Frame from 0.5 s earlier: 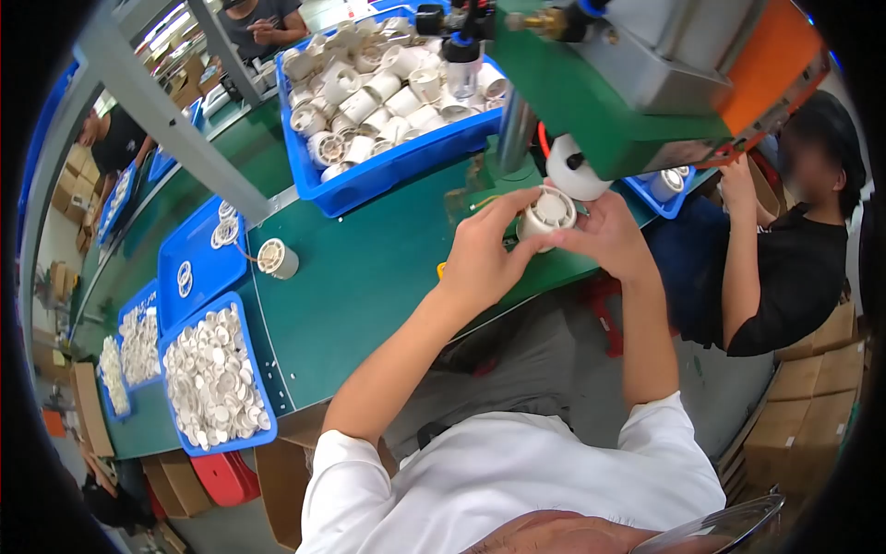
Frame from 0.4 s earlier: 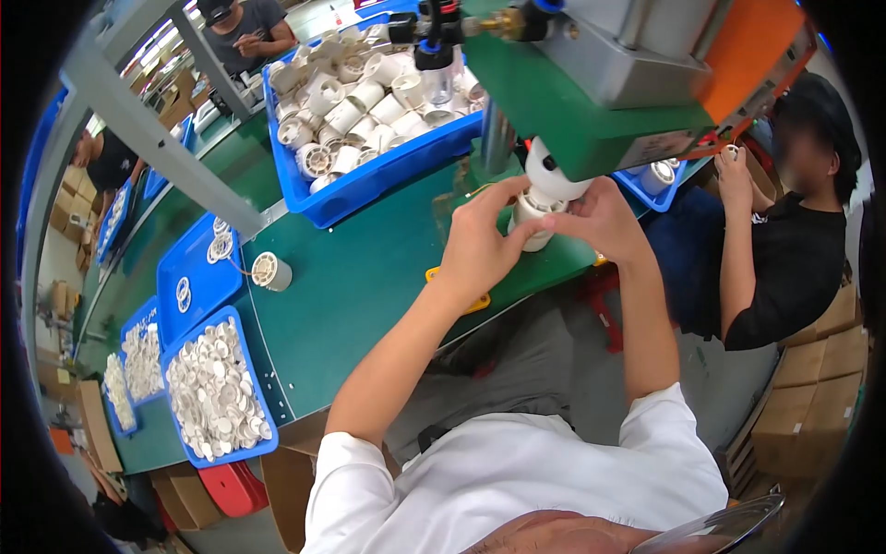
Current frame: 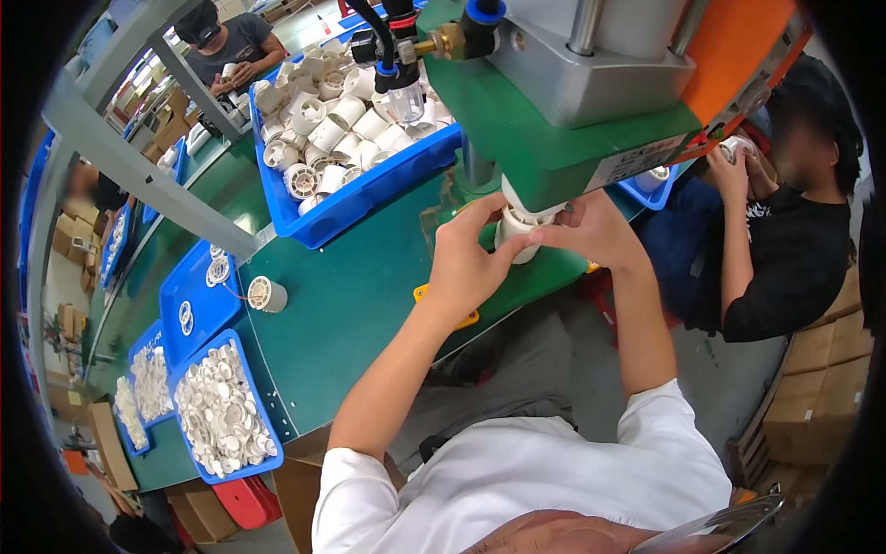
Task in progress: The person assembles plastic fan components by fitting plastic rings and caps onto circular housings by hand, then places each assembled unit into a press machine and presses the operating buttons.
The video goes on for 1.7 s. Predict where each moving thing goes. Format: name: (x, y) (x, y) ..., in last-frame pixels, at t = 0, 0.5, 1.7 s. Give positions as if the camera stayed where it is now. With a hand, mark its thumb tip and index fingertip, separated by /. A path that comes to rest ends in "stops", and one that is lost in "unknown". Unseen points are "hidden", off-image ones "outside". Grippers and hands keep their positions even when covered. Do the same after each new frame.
white cylindrical fan housing: (519, 234) (520, 236) (536, 224)
left hand: (527, 239)/(508, 199) (484, 309)/(467, 277) (528, 283)/(508, 220)
right hand: (533, 235)/(525, 190) (571, 253)/(586, 216) (512, 245)/(534, 196)

